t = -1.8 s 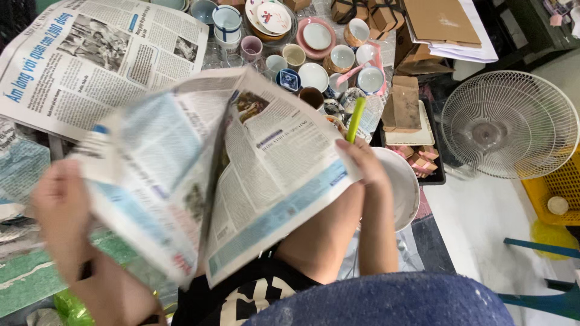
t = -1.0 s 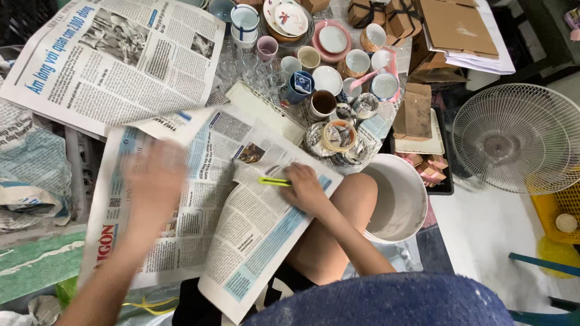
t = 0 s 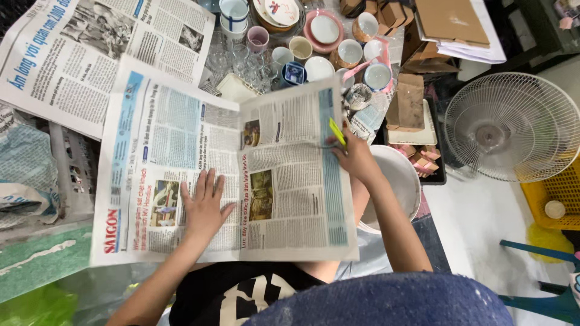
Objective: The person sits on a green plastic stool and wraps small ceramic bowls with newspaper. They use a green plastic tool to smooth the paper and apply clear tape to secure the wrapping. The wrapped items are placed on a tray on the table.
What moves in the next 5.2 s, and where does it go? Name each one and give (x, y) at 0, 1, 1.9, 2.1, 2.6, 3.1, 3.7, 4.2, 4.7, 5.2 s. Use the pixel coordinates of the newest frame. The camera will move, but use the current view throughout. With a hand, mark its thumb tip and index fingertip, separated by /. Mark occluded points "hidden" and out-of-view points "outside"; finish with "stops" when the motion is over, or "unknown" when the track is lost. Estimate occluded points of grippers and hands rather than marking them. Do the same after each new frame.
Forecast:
newspaper sheet with red SAIGON masthead: (234, 172) (237, 168) (240, 180) stops
lime green utility knife: (338, 134) (287, 151) (262, 130) (251, 122) (246, 119) (244, 121) (244, 124) (252, 124) (246, 120) (244, 123)
left hand: (236, 203)/(222, 176) (283, 185)/(272, 161) (253, 161)/(242, 137) (247, 157)/(243, 136) (241, 141)/(239, 123) (241, 141)/(239, 121) (239, 140)/(236, 120) (240, 141)/(236, 121) (241, 141)/(239, 120) (238, 137)/(236, 116)
right hand: (334, 152)/(333, 142) (290, 164)/(292, 155) (267, 141)/(268, 134) (256, 134)/(257, 122) (250, 133)/(252, 120) (244, 140)/(249, 123) (243, 144)/(248, 131) (251, 140)/(256, 125) (249, 132)/(251, 119) (242, 137)/(249, 124)

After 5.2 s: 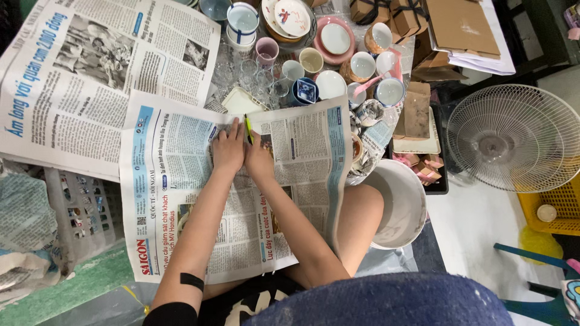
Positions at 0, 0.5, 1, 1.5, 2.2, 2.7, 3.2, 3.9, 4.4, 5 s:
newspaper sheet with red SAIGON masthead: (243, 190) (242, 190) (239, 188) (240, 187) (237, 186) (238, 186) (238, 181) (239, 175) (228, 172) (225, 173)
lime green utility knife: (248, 129) (248, 128) (247, 132) (248, 136) (248, 149) (248, 148) (247, 143) (247, 135) (231, 134) (229, 141)
left hand: (242, 144)/(240, 123) (240, 135)/(241, 114) (240, 133)/(241, 112) (235, 134)/(240, 111) (237, 133)/(239, 111) (239, 124)/(236, 107) (237, 112)/(236, 110) (237, 107)/(240, 104) (218, 103)/(220, 102) (213, 100)/(214, 102)
right hand: (246, 144)/(254, 131) (250, 146)/(253, 131) (248, 155)/(251, 136) (249, 159)/(253, 142) (248, 171)/(252, 153) (250, 171)/(252, 154) (252, 168)/(253, 149) (250, 156)/(253, 139) (232, 154)/(236, 140) (234, 168)/(235, 146)

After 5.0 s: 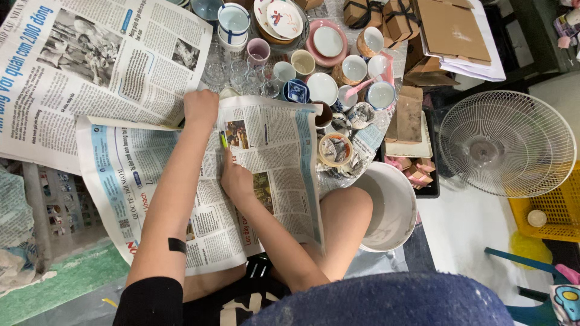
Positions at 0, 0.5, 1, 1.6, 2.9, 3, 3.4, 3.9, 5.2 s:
newspaper sheet with red SAIGON masthead: (220, 176) (223, 175) (224, 169) (219, 173) (233, 150) (235, 145) (233, 155) (235, 166) (235, 172)
lime green utility knife: (225, 143) (226, 148) (228, 139) (222, 149) (244, 142) (249, 141) (248, 153) (242, 150) (233, 150)
left hand: (209, 102)/(210, 104) (211, 102)/(213, 103) (214, 96)/(210, 95) (210, 98)/(207, 98) (197, 73)/(194, 70) (191, 73)/(187, 72) (205, 114)/(204, 100) (239, 172)/(228, 144) (235, 180)/(219, 138)
right hand: (230, 171)/(231, 148) (232, 174)/(233, 155) (232, 161)/(235, 146) (225, 172)/(229, 157) (248, 157)/(252, 142) (251, 156)/(255, 143) (252, 165)/(255, 154) (249, 162)/(251, 152) (244, 168)/(242, 153)

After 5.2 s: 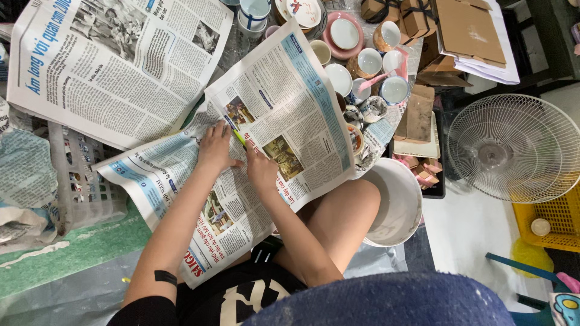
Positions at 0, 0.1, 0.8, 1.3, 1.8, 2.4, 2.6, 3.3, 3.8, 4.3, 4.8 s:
newspaper sheet with red SAIGON masthead: (241, 159) (241, 160) (242, 160) (241, 158) (240, 157) (241, 157) (241, 154) (235, 129) stops
lime green utility knife: (240, 138) (241, 138) (248, 150) (253, 158) (258, 166) (263, 173) (262, 172) (252, 145) (250, 143) (254, 145) (258, 152)
left hand: (240, 168)/(227, 124) (240, 168)/(227, 124) (242, 168)/(226, 124) (241, 167)/(226, 124) (240, 166)/(225, 124) (237, 142)/(226, 113) (207, 99)/(195, 83) (183, 55)/(176, 52) (247, 167)/(234, 125) stops
right hand: (249, 156)/(249, 142) (251, 158)/(249, 142) (261, 171)/(256, 153) (265, 178)/(262, 160) (272, 190)/(268, 169) (275, 193)/(272, 175) (275, 192)/(271, 174) (264, 165)/(262, 148) (260, 157)/(258, 142) (265, 162)/(262, 146) (269, 169)/(267, 152)

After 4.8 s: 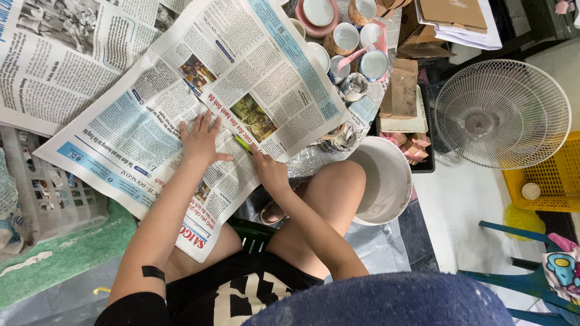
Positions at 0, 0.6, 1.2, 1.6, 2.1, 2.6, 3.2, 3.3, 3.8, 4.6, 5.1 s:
newspaper sheet with red SAIGON masthead: (214, 120) (212, 121) (208, 118) (207, 115) (209, 113) (208, 113) (207, 107) (207, 108) (210, 112) (218, 120) (218, 120)
lime green utility knife: (244, 144) (248, 149) (244, 150) (248, 153) (256, 160) (262, 167) (266, 169) (268, 171) (283, 156) (252, 136) (253, 135)
left hand: (233, 164)/(219, 118) (228, 163)/(215, 116) (222, 143)/(212, 118) (228, 145)/(208, 114) (230, 145)/(209, 112) (230, 144)/(208, 112) (229, 143)/(207, 110) (229, 143)/(207, 110) (236, 150)/(225, 123) (237, 145)/(231, 129) (238, 147)/(229, 129)
right hand: (257, 161)/(253, 144) (262, 165)/(257, 150) (260, 167)/(254, 150) (264, 173)/(257, 154) (272, 179)/(267, 162) (283, 189)/(274, 168) (285, 192)/(277, 170) (288, 193)/(279, 171) (288, 173)/(292, 169) (255, 154)/(259, 136) (256, 152)/(260, 136)

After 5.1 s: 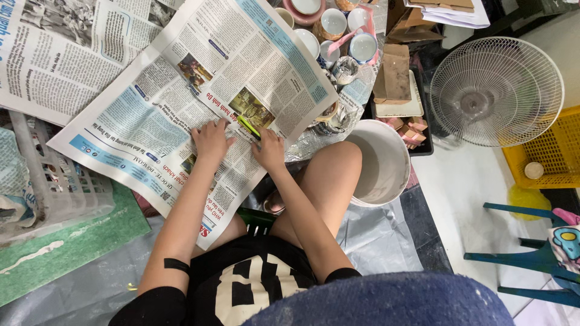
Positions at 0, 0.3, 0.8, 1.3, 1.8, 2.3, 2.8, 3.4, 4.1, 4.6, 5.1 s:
lime green utility knife: (249, 127) (243, 126) (237, 127) (237, 129) (228, 131) (231, 126) (237, 135) (243, 137) (235, 136) (239, 140) (239, 141)
left hand: (235, 140)/(225, 123) (234, 142)/(224, 125) (231, 143)/(221, 125) (230, 146)/(219, 127) (230, 150)/(220, 135) (229, 149)/(221, 134) (225, 137)/(221, 130) (243, 164)/(220, 133) (243, 163)/(223, 131) stops
right hand: (253, 145)/(256, 128) (254, 141)/(257, 132) (249, 138)/(254, 133) (246, 142)/(250, 131) (243, 142)/(245, 135) (242, 139)/(247, 130) (241, 156)/(250, 141) (248, 148)/(254, 140) (246, 153)/(242, 139) (248, 153)/(246, 142) (247, 154)/(246, 143)

